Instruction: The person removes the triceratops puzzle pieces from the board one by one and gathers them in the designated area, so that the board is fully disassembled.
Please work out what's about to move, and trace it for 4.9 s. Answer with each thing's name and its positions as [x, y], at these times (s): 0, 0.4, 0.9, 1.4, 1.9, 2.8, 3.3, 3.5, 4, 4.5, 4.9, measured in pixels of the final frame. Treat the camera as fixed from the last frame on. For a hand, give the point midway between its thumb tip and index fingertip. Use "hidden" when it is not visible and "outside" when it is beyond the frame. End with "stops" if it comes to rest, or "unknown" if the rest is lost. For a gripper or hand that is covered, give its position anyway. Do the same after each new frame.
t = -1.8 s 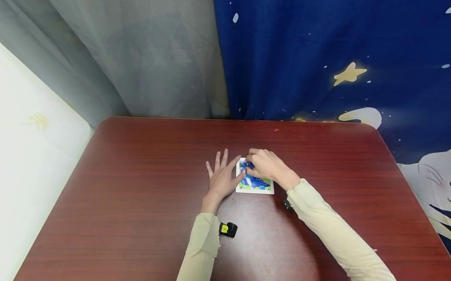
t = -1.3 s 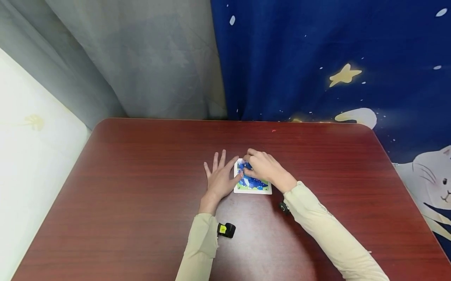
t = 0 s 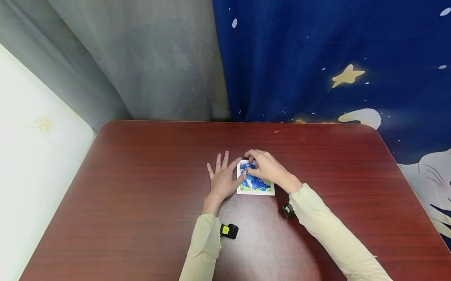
blue and white corner puzzle piece: [246, 166] [248, 164] [280, 159] [279, 162] stops
right hand: [242, 164] [246, 165] [278, 161] [279, 163] [277, 164] [266, 164] [247, 171] stops

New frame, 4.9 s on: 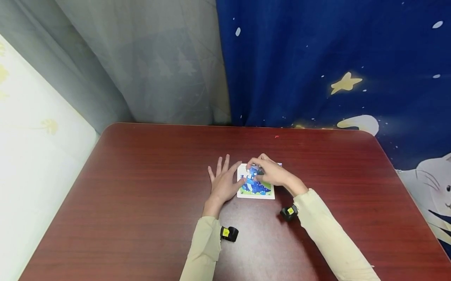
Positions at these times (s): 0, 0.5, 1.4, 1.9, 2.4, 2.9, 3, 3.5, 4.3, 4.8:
blue and white edge puzzle piece: [254, 169] [255, 169] [271, 160] [290, 166] stops
right hand: [247, 175] [247, 174] [268, 159] [289, 163] [290, 164] [289, 165] [289, 165] [296, 165] [264, 179] [258, 178]

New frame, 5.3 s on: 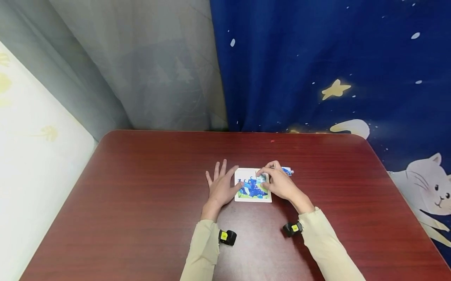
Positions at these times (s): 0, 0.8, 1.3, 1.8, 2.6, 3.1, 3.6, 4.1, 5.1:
green and white corner puzzle piece: [262, 176] [261, 175] [269, 171] [297, 168] [300, 174] stops
right hand: [255, 181] [258, 176] [267, 171] [295, 169] [300, 174] [298, 173] [298, 173] [298, 170] [241, 188]

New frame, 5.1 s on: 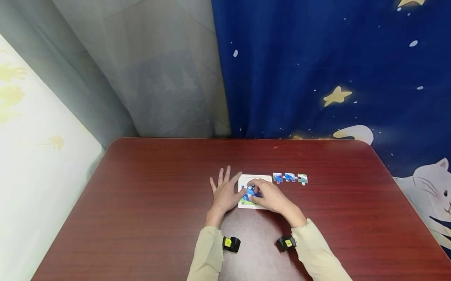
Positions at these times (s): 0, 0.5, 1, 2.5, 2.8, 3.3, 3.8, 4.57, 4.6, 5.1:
light blue edge puzzle piece: [248, 191] [247, 190] [247, 191] [273, 182] [284, 185] [281, 190] [281, 190] hidden hidden hidden
right hand: [245, 193] [244, 194] [244, 194] [271, 184] [283, 188] [280, 192] [282, 190] [254, 192] stops

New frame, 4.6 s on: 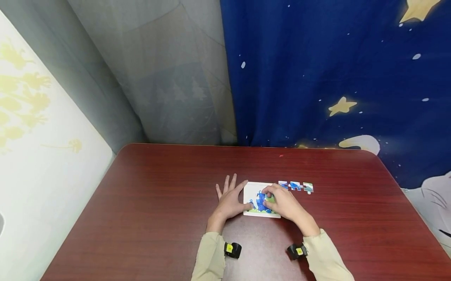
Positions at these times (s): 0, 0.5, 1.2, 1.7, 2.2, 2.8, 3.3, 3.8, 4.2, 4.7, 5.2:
dark blue center puzzle piece: [261, 198] [262, 197] [262, 197] [274, 194] [299, 195] stops
right hand: [259, 199] [260, 199] [260, 199] [274, 194] [299, 196] [300, 200] [298, 199] [291, 197] [271, 200] stops

